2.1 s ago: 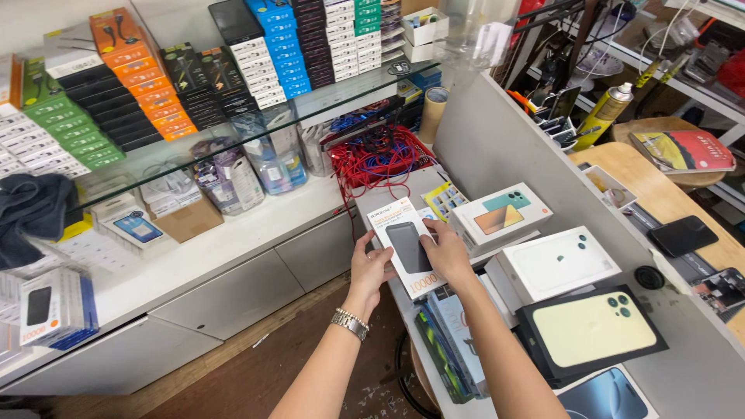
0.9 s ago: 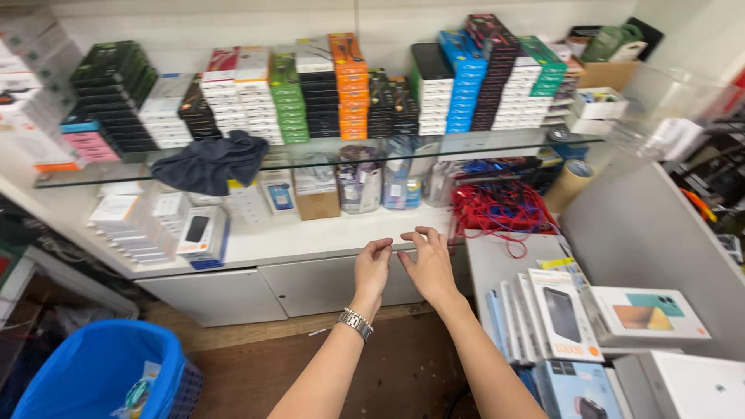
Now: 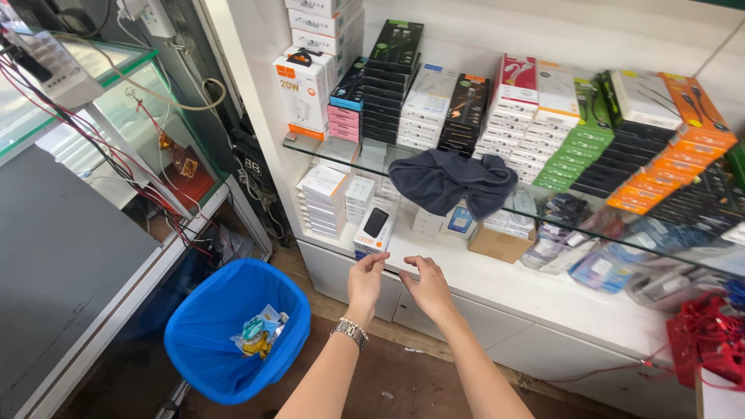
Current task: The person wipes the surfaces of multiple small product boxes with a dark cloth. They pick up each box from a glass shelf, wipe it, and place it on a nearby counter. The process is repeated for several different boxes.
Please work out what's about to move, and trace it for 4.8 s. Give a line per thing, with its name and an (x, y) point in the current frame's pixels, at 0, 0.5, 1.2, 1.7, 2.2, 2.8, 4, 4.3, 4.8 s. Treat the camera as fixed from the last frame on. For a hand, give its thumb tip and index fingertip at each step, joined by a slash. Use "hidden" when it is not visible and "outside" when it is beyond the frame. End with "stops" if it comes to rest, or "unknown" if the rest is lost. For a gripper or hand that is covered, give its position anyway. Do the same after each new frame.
dark grey cloth: (454, 182) (454, 182) (454, 182) (458, 188) (392, 243) (466, 304) (574, 397) (590, 411) (574, 415)
white 10000 power bank box: (375, 223) (375, 223) (393, 239) (396, 248) (386, 270) (452, 335) (496, 415) outside outside
left hand: (382, 262)/(387, 257) (359, 243)/(344, 240) (374, 235)/(374, 244) (398, 240)/(399, 234) (392, 279)/(386, 258) (446, 349)/(447, 325) outside/(549, 414) outside outside
right hand: (402, 275)/(409, 263) (388, 250)/(399, 247) (409, 251)/(402, 251) (448, 190)/(470, 168) (402, 248)/(415, 239) (486, 302)/(492, 292) (590, 414)/(607, 393) outside/(623, 414) outside/(609, 416)

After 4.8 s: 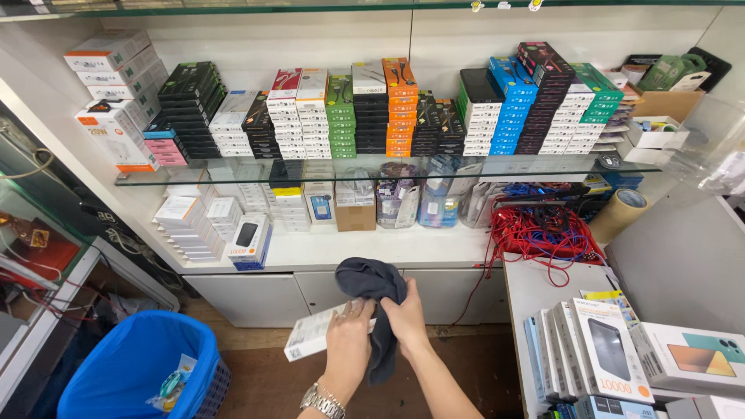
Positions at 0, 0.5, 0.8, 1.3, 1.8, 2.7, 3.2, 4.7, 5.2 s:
dark grey cloth: (375, 293) (386, 281) (381, 287) (372, 293) (315, 263) (272, 170) (253, 174) stops
white 10000 power bank box: (319, 331) (355, 327) (351, 326) (347, 338) (273, 262) (203, 174) (261, 172) (598, 327) (607, 333)
left hand: (362, 325)/(371, 298) (367, 302)/(360, 289) (343, 284)/(330, 272) (336, 275)/(347, 282) (281, 258)/(307, 250) (193, 174)/(211, 174) (260, 168)/(270, 173) (565, 332)/(554, 319) (512, 295)/(517, 295)
right hand: (383, 301)/(392, 282) (395, 278)/(384, 274) (384, 280)/(366, 281) (364, 275)/(354, 276) (292, 265)/(302, 237) (233, 172)/(225, 151) (284, 174)/(285, 175) (589, 343)/(608, 322) (534, 287)/(541, 276)

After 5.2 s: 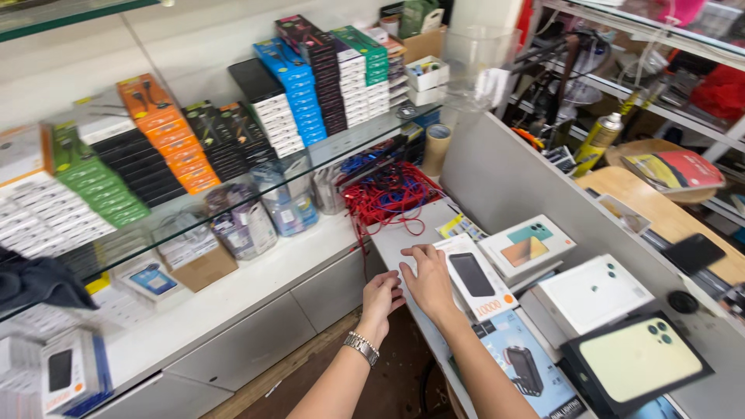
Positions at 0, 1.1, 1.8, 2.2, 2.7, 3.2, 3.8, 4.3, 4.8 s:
dark grey cloth: (37, 283) (37, 283) (37, 283) (37, 283) (17, 302) outside (80, 313) (191, 290) (226, 293)
white 10000 power bank box: (61, 371) (61, 371) (61, 371) (87, 362) (16, 385) (13, 377) (8, 366) (74, 351) (156, 310)
left hand: (393, 278)/(398, 274) (94, 353)/(104, 342) (68, 386)/(59, 391) (60, 381)/(82, 380) (5, 371)/(18, 365) outside (32, 380)/(20, 359) (96, 340)/(86, 323) (178, 309)/(165, 293)
right hand: (404, 266)/(405, 252) (97, 351)/(104, 340) (116, 376)/(133, 365) (116, 356)/(123, 356) outside outside (8, 314)/(23, 302) (146, 266)/(149, 268) (194, 257)/(189, 258)

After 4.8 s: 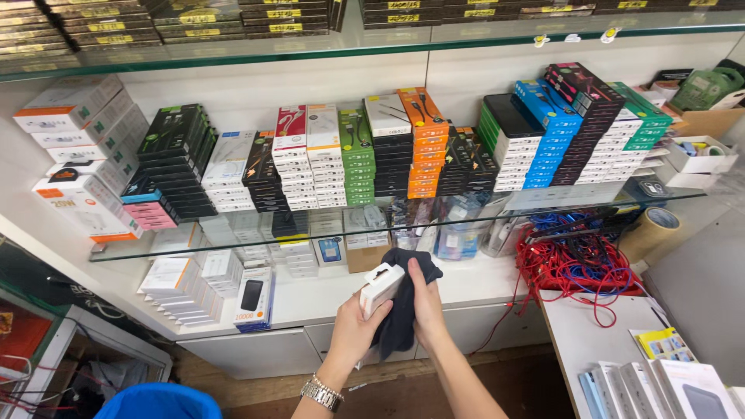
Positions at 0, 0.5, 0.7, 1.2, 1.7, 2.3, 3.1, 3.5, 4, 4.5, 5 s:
dark grey cloth: (405, 297) (430, 272) (454, 288) (439, 332) (422, 314) (427, 299) (350, 308) (254, 218) (261, 223) stops
white 10000 power bank box: (380, 297) (389, 298) (405, 306) (396, 304) (394, 318) (384, 293) (249, 312) (219, 252) (240, 246) (377, 274) (572, 369)
left hand: (392, 303)/(381, 282) (382, 275)/(385, 264) (375, 276)/(386, 270) (367, 268)/(373, 262) (392, 283)/(410, 281) (398, 282)/(365, 270) (176, 326)/(206, 293) (162, 260)/(206, 230) (186, 245)/(227, 224) (357, 258)/(366, 261) (535, 340)/(528, 331)
right hand: (413, 261)/(401, 258) (408, 296)/(417, 280) (434, 283)/(439, 291) (420, 309)/(417, 301) (403, 293)/(408, 271) (404, 305)/(405, 288) (317, 303)/(340, 288) (240, 223)/(248, 207) (270, 219)/(272, 228) (411, 262)/(398, 261) (601, 357)/(587, 345)

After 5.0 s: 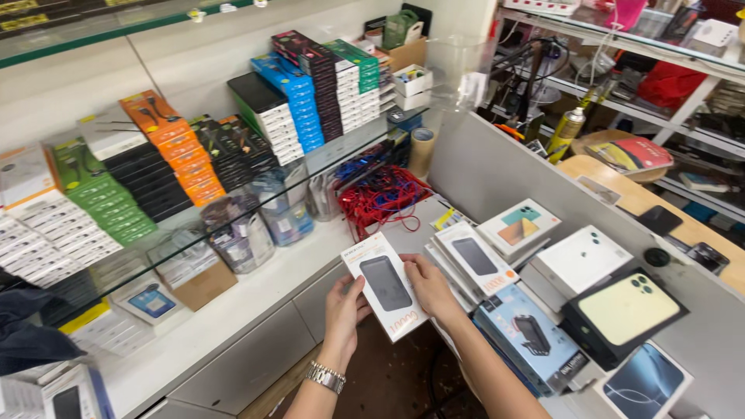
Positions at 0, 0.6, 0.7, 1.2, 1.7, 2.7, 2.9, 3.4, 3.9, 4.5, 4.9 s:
dark grey cloth: (29, 332) (29, 332) (29, 332) (29, 332) (29, 332) (29, 332) (29, 332) (29, 332) (8, 324) (81, 329) (108, 319)
white 10000 power bank box: (385, 285) (484, 253) (481, 252) (493, 256) (493, 256) hidden hidden hidden hidden hidden hidden
white 10000 power bank box: (70, 402) (70, 402) (70, 402) (70, 402) (70, 402) (70, 402) (86, 397) (69, 407) outside outside (43, 365)
left hand: (361, 278)/(360, 274) (465, 258)/(445, 251) (470, 268)/(438, 248) (404, 248)/(397, 238) (259, 276)/(257, 269) outside outside (59, 414)/(83, 414) outside/(0, 405) (57, 385)/(37, 385) (96, 371)/(77, 372)
right hand: (408, 263)/(401, 260) (486, 258)/(492, 233) (485, 267)/(488, 242) (414, 244)/(415, 227) (272, 276)/(273, 263) (124, 400)/(138, 389) (131, 399)/(145, 393) (125, 390)/(126, 398) (2, 352)/outside (42, 330)/(54, 327) (78, 308)/(97, 301)

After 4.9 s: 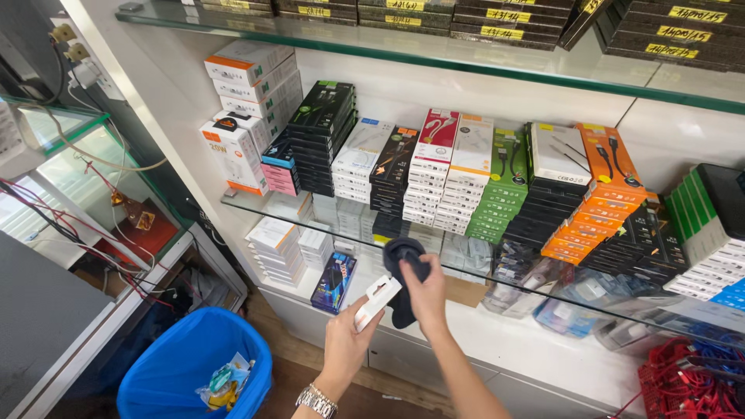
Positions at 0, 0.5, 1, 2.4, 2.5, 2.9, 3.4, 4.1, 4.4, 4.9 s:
dark grey cloth: (404, 275) (414, 275) (385, 291) (411, 273) (394, 271) (363, 259) (361, 219) (351, 210) stops
white 10000 power bank box: (376, 300) (376, 298) (357, 303) (373, 292) (367, 289) (334, 279) (304, 267) (413, 299) (507, 371) outside
left hand: (379, 314)/(369, 299) (381, 311)/(373, 292) (355, 277)/(357, 267) (358, 262)/(338, 253) (369, 260)/(348, 257) (310, 257)/(338, 252) (286, 252)/(302, 251) (399, 277)/(405, 278) (483, 333)/(489, 332) outside
right hand: (405, 260)/(415, 264) (412, 272)/(420, 268) (393, 284)/(402, 268) (387, 288)/(400, 270) (373, 288)/(392, 263) (361, 272)/(368, 252) (329, 239)/(333, 205) (437, 290)/(435, 283) (528, 356)/(524, 342) outside

